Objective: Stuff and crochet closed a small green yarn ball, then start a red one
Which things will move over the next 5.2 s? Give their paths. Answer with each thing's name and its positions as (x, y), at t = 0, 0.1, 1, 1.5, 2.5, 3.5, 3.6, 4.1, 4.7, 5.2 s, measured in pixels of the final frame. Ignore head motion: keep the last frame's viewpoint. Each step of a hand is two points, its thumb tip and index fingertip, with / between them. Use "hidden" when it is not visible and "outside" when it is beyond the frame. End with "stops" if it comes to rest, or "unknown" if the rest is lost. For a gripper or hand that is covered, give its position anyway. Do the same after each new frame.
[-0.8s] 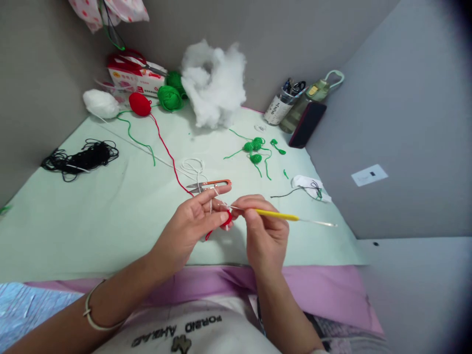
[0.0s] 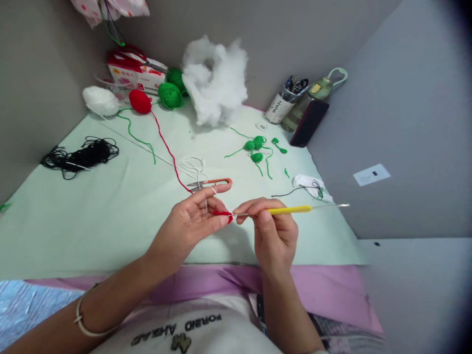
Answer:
yellow-handled crochet hook: (286, 210) (290, 218) (293, 235) (263, 266) (260, 215) (275, 219) (275, 219) (274, 222) (275, 228) (271, 256)
small red and white crochet piece: (227, 216) (227, 216) (226, 215) (222, 211) (232, 228) (236, 219) (235, 218) (235, 212) (234, 210) (234, 214)
left hand: (233, 215)/(230, 187) (232, 215)/(229, 187) (230, 213)/(229, 188) (230, 212)/(227, 188) (218, 210)/(229, 198) (224, 198)/(232, 198) (220, 193)/(230, 190) (222, 206)/(242, 194) (219, 205)/(225, 207) (219, 207)/(225, 180)
right hand: (262, 210)/(250, 214) (260, 215)/(247, 218) (254, 223)/(243, 220) (232, 227)/(223, 220) (234, 221)/(235, 224) (239, 217)/(237, 218) (237, 217)/(237, 218) (241, 213)/(238, 211) (241, 213)/(238, 210) (245, 223)/(234, 217)

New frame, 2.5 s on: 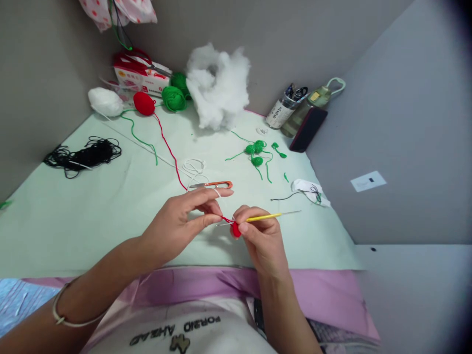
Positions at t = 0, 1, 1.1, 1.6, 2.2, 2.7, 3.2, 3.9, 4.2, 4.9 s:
yellow-handled crochet hook: (263, 217) (276, 222) (276, 221) (276, 225) (276, 231) (272, 257) (264, 268) (263, 262) (264, 260) (272, 242)
small red and white crochet piece: (235, 229) (239, 221) (238, 220) (238, 215) (238, 212) (237, 216) (238, 215) (233, 218) (233, 216) (236, 215)
left hand: (223, 212)/(233, 201) (229, 201)/(236, 201) (225, 196)/(235, 193) (225, 208)/(245, 197) (223, 207)/(230, 209) (223, 209)/(229, 184) (225, 210)/(232, 175) (226, 201)/(256, 183) (226, 207)/(254, 188) (231, 213)/(235, 198)
right hand: (237, 223)/(238, 225) (241, 219)/(241, 220) (240, 219)/(241, 220) (244, 216)/(242, 214) (244, 216)/(242, 213) (247, 225)/(239, 219) (244, 232)/(235, 222) (241, 233)/(229, 223) (241, 231)/(231, 222) (245, 221)/(240, 216)

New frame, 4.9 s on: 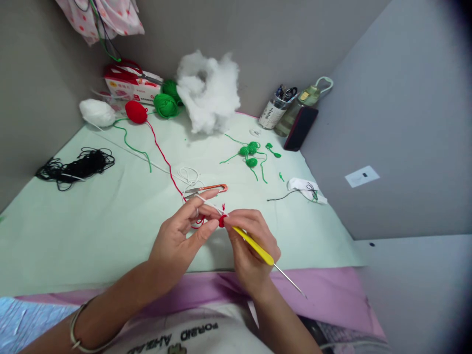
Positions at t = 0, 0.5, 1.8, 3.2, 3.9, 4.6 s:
yellow-handled crochet hook: (257, 247) (249, 249) (255, 238) (262, 216) (261, 234) (266, 229)
small red and white crochet piece: (222, 220) (218, 217) (216, 222) (211, 222) (212, 223) (213, 228)
left hand: (217, 219)/(221, 204) (221, 216)/(218, 191) (221, 224)/(222, 199) (214, 220)/(217, 200) (217, 226)/(218, 197) (211, 224)/(217, 206)
right hand: (231, 226)/(224, 222) (227, 227)/(219, 218) (228, 225)/(220, 223) (242, 215)/(231, 217) (235, 226)/(223, 225) (241, 224)/(228, 226)

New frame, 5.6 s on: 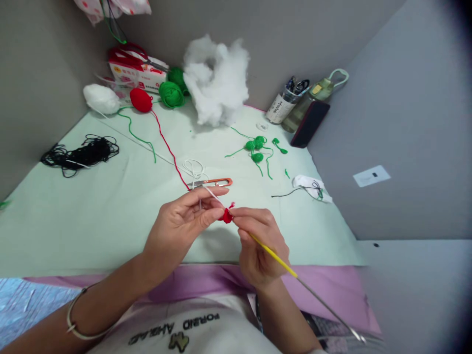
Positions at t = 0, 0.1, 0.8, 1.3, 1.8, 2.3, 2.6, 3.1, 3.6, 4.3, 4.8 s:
yellow-handled crochet hook: (277, 258) (276, 261) (274, 259) (268, 262) (245, 271) (271, 227) (267, 231) (270, 207) (285, 226) (272, 237) (246, 254)
small red and white crochet piece: (226, 215) (227, 214) (225, 212) (227, 213) (225, 223) (227, 218) (222, 220) (223, 217) (222, 218) (216, 213) (215, 224)
right hand: (245, 231)/(230, 224) (244, 230)/(229, 223) (243, 229)/(230, 221) (237, 229)/(229, 219) (232, 228)/(222, 220) (242, 215)/(231, 214) (242, 215)/(230, 210) (251, 206)/(241, 206) (255, 220)/(242, 217) (241, 222)/(228, 214) (231, 222)/(219, 215)

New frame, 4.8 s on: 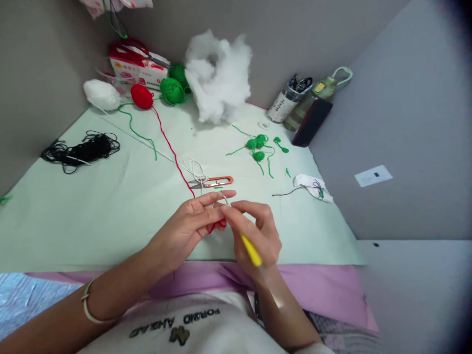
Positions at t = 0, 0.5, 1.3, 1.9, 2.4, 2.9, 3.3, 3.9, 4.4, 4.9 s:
yellow-handled crochet hook: (251, 252) (274, 207) (265, 259) (267, 233) (274, 211) (284, 216) (253, 253) (281, 221) (275, 204) (254, 255)
small red and white crochet piece: (220, 221) (228, 214) (225, 212) (228, 211) (230, 211) (225, 216) (222, 222) (220, 211) (227, 215) (227, 211)
right hand: (236, 220)/(224, 212) (253, 204)/(243, 203) (234, 227)/(221, 217) (238, 216)/(228, 209) (248, 205)/(239, 203) (260, 212)/(247, 211) (237, 223)/(224, 213) (252, 211)/(242, 204) (260, 203)/(248, 206) (232, 224)/(224, 212)

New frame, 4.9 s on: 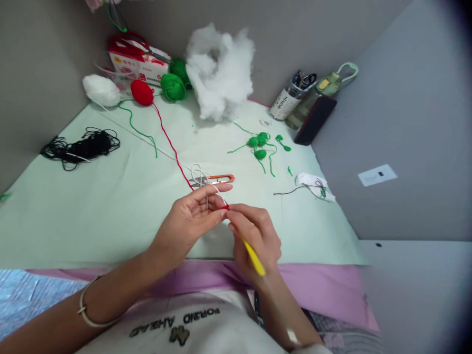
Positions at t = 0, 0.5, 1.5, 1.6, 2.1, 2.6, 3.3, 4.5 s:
yellow-handled crochet hook: (254, 258) (283, 214) (275, 216) (278, 215) (286, 213) (287, 216) (283, 235) (288, 222)
left hand: (232, 210)/(231, 188) (228, 205)/(231, 190) (235, 215)/(237, 196) (234, 213)/(237, 202) (225, 203)/(223, 203) (227, 205)/(224, 208) stops
right hand: (231, 225)/(223, 213) (260, 206)/(247, 205) (247, 208)/(241, 206) (249, 207)/(243, 205) (262, 207)/(252, 205) (259, 209)/(251, 207) (248, 219)/(240, 213) (262, 210)/(251, 207)

